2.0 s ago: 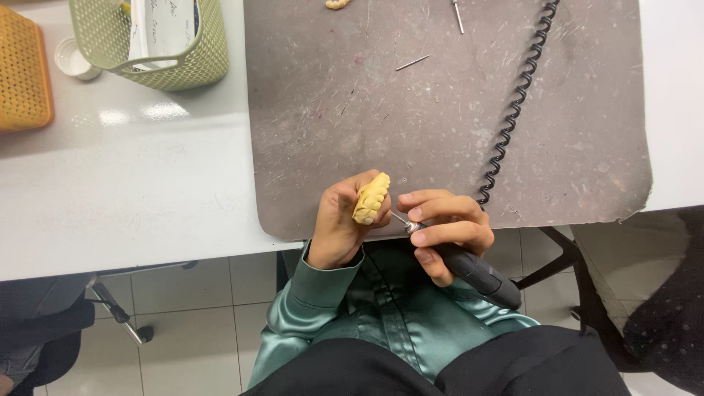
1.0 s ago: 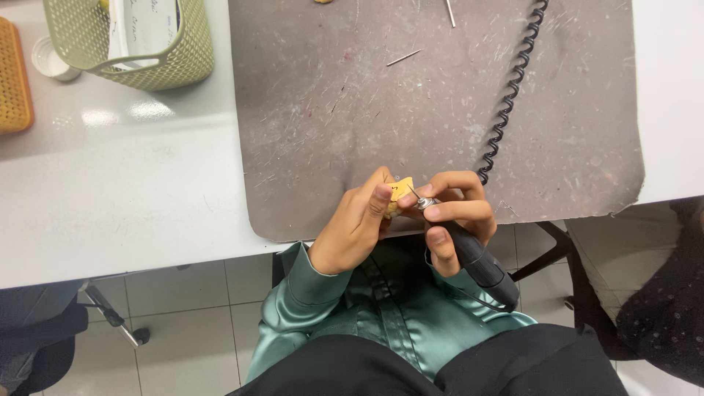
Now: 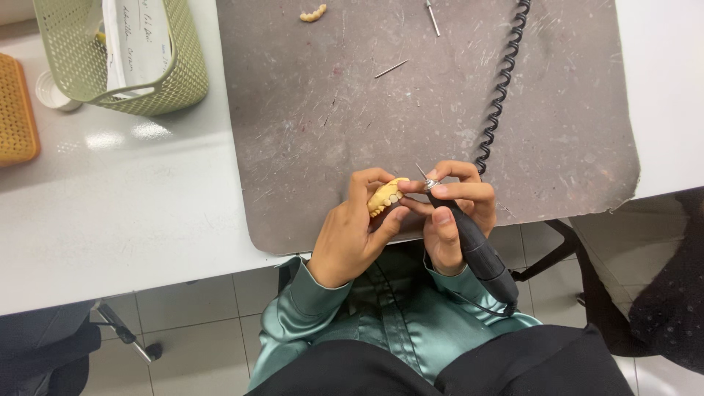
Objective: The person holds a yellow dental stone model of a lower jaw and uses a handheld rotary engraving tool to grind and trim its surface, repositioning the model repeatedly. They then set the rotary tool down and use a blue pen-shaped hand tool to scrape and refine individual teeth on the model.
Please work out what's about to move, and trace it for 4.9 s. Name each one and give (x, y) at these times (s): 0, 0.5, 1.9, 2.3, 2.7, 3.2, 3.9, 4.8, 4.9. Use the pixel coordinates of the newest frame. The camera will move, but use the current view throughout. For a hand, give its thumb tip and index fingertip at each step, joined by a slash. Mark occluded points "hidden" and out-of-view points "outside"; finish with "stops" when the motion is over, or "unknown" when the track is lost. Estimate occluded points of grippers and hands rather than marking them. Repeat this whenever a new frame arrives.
yellow dental stone model: (386, 196) (384, 203) (379, 208) stops
black corded rotary tool: (475, 246) (470, 261) (461, 275) (459, 277) stops
left hand: (402, 209)/(382, 175) (394, 212)/(390, 178) (385, 221)/(383, 184) stops
right hand: (440, 205)/(441, 181) (434, 240)/(433, 220) (414, 251)/(414, 244) (413, 250)/(413, 245) stops

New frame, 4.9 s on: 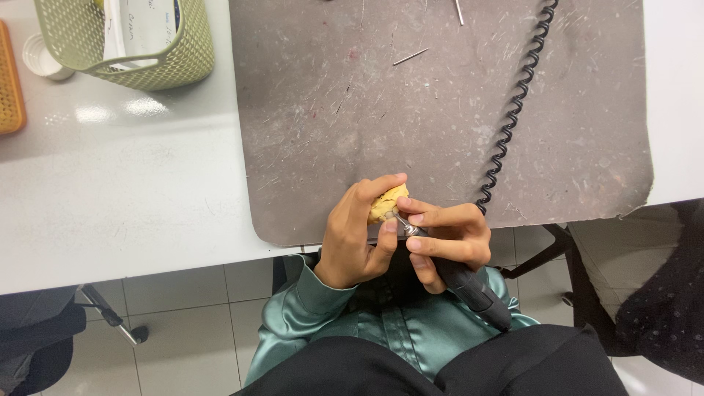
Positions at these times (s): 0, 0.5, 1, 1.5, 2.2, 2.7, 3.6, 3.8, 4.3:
yellow dental stone model: (386, 202) (386, 202) (382, 206) (358, 208) (301, 197) (296, 196) (382, 191) (380, 194) (371, 201)
black corded rotary tool: (462, 280) (462, 278) (479, 270) (482, 249) (435, 197) (427, 202) (460, 262) stops
left hand: (394, 217)/(394, 177) (393, 215)/(394, 176) (385, 218)/(390, 183) (363, 223)/(362, 185) (313, 208)/(294, 175) (303, 205)/(293, 172) (387, 201)/(386, 168) (385, 203)/(384, 170) (392, 206)/(378, 179)
right hand: (416, 246)/(418, 239) (417, 245)/(421, 238) (447, 238)/(449, 217) (448, 218)/(442, 186) (381, 180)/(390, 172) (386, 202)/(385, 150) (411, 238)/(412, 212) (412, 239)/(416, 211) (416, 240)/(417, 214)

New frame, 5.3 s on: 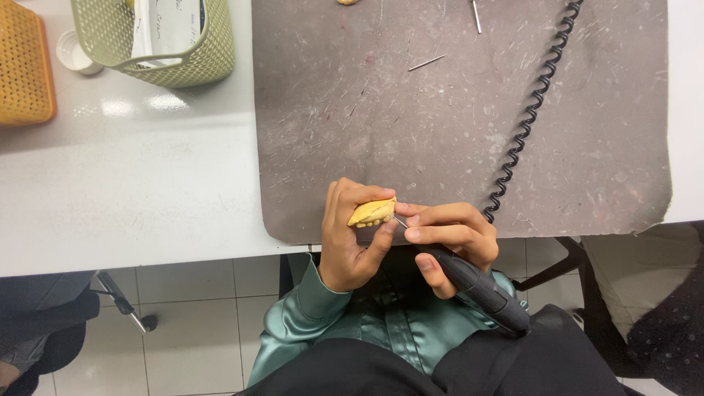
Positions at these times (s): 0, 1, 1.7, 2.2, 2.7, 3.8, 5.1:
yellow dental stone model: (372, 212) (372, 212) (371, 212) (371, 212) (372, 211) (382, 212) (384, 225)
right hand: (423, 251)/(418, 229) (421, 250)/(416, 228) (420, 248)/(415, 228) (421, 248)/(415, 228) (422, 248)/(415, 228) (431, 260)/(431, 228) (419, 259)/(428, 251)

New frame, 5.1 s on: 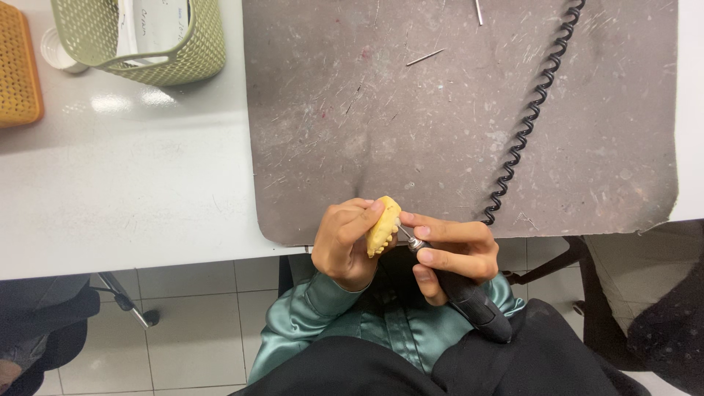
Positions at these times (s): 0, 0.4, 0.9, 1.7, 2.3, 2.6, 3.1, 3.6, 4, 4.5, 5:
yellow dental stone model: (383, 225) (382, 226) (382, 225) (382, 224) (382, 224) (382, 224) (383, 222) (381, 216) (388, 200) (406, 185) (397, 166)
black corded rotary tool: (462, 293) (462, 293) (462, 293) (465, 291) (465, 291) (466, 291) (468, 289) (487, 278) (550, 240) (544, 253) (454, 225)
left hand: (399, 223)/(377, 204) (397, 221)/(375, 204) (395, 220)/(375, 205) (396, 218)/(375, 202) (394, 219)/(375, 204) (396, 221)/(377, 204) (399, 219)/(380, 201) (401, 214)/(375, 192) (394, 201)/(382, 185) (404, 184)/(407, 165) (448, 270)/(445, 234)
right hand: (418, 259)/(428, 252) (417, 259)/(426, 252) (416, 259)/(426, 251) (418, 256)/(428, 246) (419, 256)/(428, 246) (420, 257)/(429, 247) (420, 256)/(430, 244) (452, 254)/(459, 236) (558, 221)/(535, 200) (528, 231)/(506, 212) (451, 220)/(497, 188)

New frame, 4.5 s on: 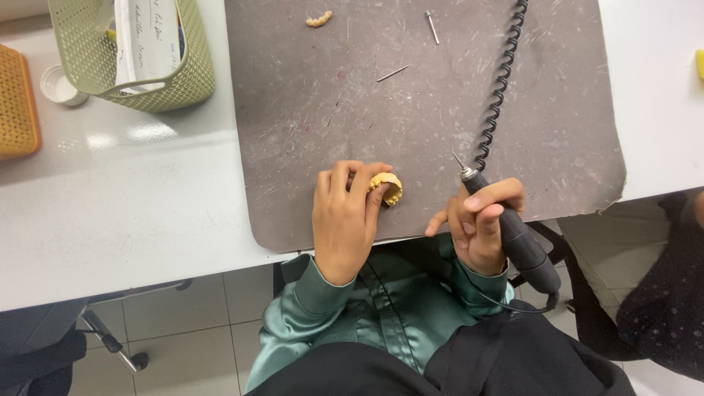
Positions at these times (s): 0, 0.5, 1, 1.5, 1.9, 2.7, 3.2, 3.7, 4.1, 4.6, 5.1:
yellow dental stone model: (386, 186) (374, 166) stops
black corded rotary tool: (514, 233) (432, 216) (427, 235) (436, 252) (407, 226) (391, 208) (392, 221) (411, 238) (445, 208) (437, 202) (443, 192)
left hand: (384, 185)/(385, 168) (431, 260)/(426, 229) (420, 258)/(405, 217) (423, 285)/(432, 269) (417, 251)/(415, 225) (409, 227)/(392, 205) (408, 232)/(390, 204) (428, 260)/(418, 219) (403, 236)/(399, 221) (409, 270)/(400, 258) (406, 246)/(395, 230)
right hand: (497, 215)/(478, 201) (428, 212)/(463, 175) (433, 257)/(415, 227) (425, 288)/(422, 282) (403, 243)/(379, 214) (383, 221)/(388, 193) (394, 238)/(381, 211) (431, 253)/(394, 240) (457, 186)/(426, 204) (451, 172)/(421, 195) (468, 175)/(430, 185)

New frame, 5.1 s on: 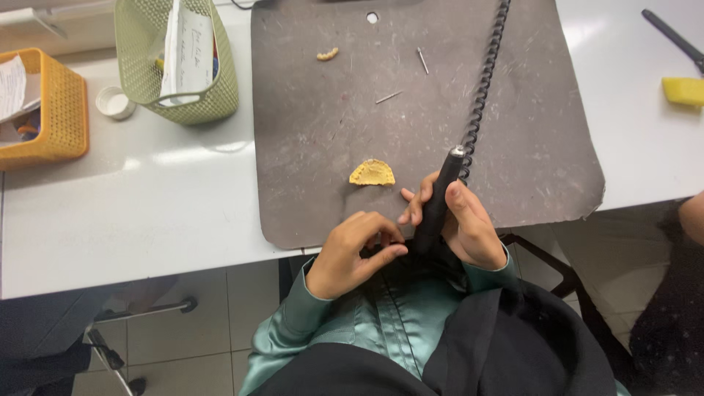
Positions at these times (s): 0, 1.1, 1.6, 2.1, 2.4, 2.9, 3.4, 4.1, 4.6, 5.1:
yellow dental stone model: (372, 173) (387, 203) (386, 202) (385, 204) (384, 203) (378, 207) (376, 212) stops
black corded rotary tool: (437, 202) (463, 249) (444, 269) (447, 275) (446, 270) (443, 274) stops
left hand: (404, 253)/(394, 238) (387, 203)/(381, 190) (391, 203)/(386, 184) (389, 205)/(388, 183) (391, 206)/(386, 181) (385, 206)/(370, 193) (385, 209)/(367, 199) stops
right hand: (458, 185)/(425, 197) (439, 258)/(455, 203) (405, 254)/(419, 215) (405, 241)/(416, 225) (407, 227)/(417, 218) (401, 237)/(413, 231) stops

